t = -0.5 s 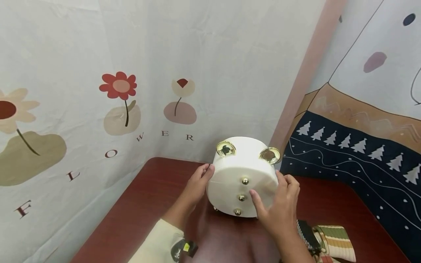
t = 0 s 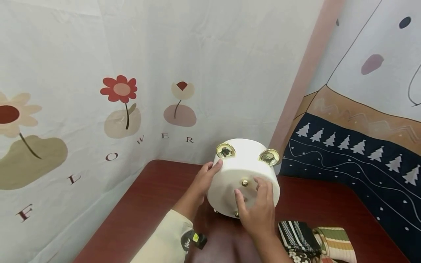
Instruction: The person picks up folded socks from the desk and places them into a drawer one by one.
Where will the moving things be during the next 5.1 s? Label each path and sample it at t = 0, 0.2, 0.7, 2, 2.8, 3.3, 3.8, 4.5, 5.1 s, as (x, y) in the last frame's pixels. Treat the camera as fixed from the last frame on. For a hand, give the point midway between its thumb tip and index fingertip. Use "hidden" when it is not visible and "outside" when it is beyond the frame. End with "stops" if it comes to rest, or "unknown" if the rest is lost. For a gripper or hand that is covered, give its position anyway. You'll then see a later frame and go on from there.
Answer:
white top drawer with gold knob: (245, 178) (245, 178) (245, 179) (244, 189) (244, 195) stops
left hand: (211, 162) (210, 163) (210, 165) (217, 167) (215, 166) (210, 165) (210, 165) (216, 166) (215, 165)
right hand: (241, 185) (240, 185) (238, 184) (238, 199) (237, 206) (238, 208) (239, 210) (273, 204) (299, 206)

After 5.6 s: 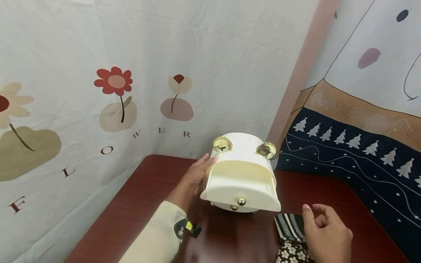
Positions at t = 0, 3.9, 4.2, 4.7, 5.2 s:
dark floral folded socks: (292, 254) (292, 254) outside (284, 261) (289, 257)
right hand: (305, 206) (269, 262) (267, 260) outside (275, 255)

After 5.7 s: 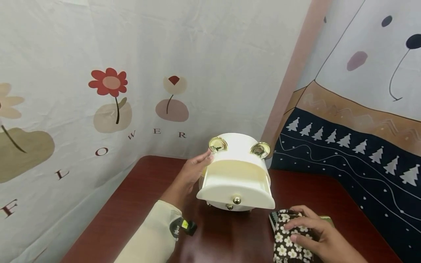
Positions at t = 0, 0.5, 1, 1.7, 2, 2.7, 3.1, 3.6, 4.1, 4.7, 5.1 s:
dark floral folded socks: (291, 238) (292, 213) (282, 180) (261, 153) (244, 155) (229, 165) (226, 166) (222, 171) stops
right hand: (283, 232) (287, 203) (277, 173) (258, 147) (240, 148) (221, 161) (217, 165) (215, 170) (211, 175) (221, 165) (221, 168)

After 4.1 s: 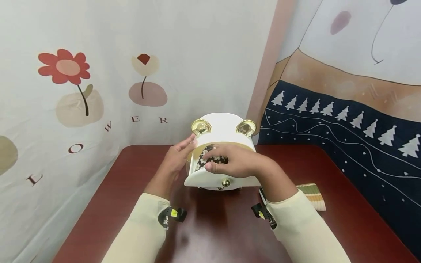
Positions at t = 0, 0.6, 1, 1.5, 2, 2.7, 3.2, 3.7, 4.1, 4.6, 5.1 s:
right hand: (198, 164) (207, 152) (207, 155) (205, 158) (207, 156) (243, 150) (263, 159) (274, 175) (281, 187) (290, 204) (299, 218)

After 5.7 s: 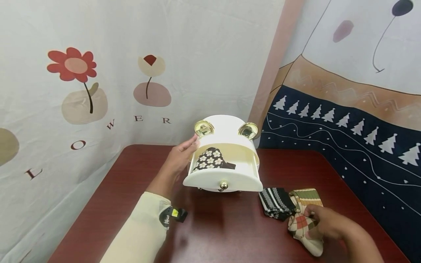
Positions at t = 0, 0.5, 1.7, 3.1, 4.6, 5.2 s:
beige argyle folded socks: (306, 232) (303, 231) (300, 221) (298, 200) (255, 152) (245, 155)
right hand: (302, 228) (300, 228) (300, 222) (296, 197) (257, 151) (250, 157)

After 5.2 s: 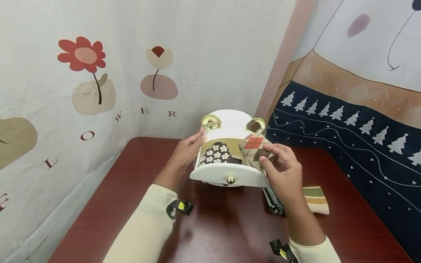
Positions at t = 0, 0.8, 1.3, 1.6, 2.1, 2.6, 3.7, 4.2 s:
white top drawer with gold knob: (230, 171) (230, 171) (230, 171) (230, 171) (230, 171) (230, 171) (232, 159) (233, 153)
beige argyle folded socks: (255, 150) (246, 155) (246, 156) (246, 156) (245, 157) (248, 151) stops
right hand: (257, 153) (242, 161) (238, 164) (240, 163) (239, 163) (234, 177) (226, 170) (226, 162)

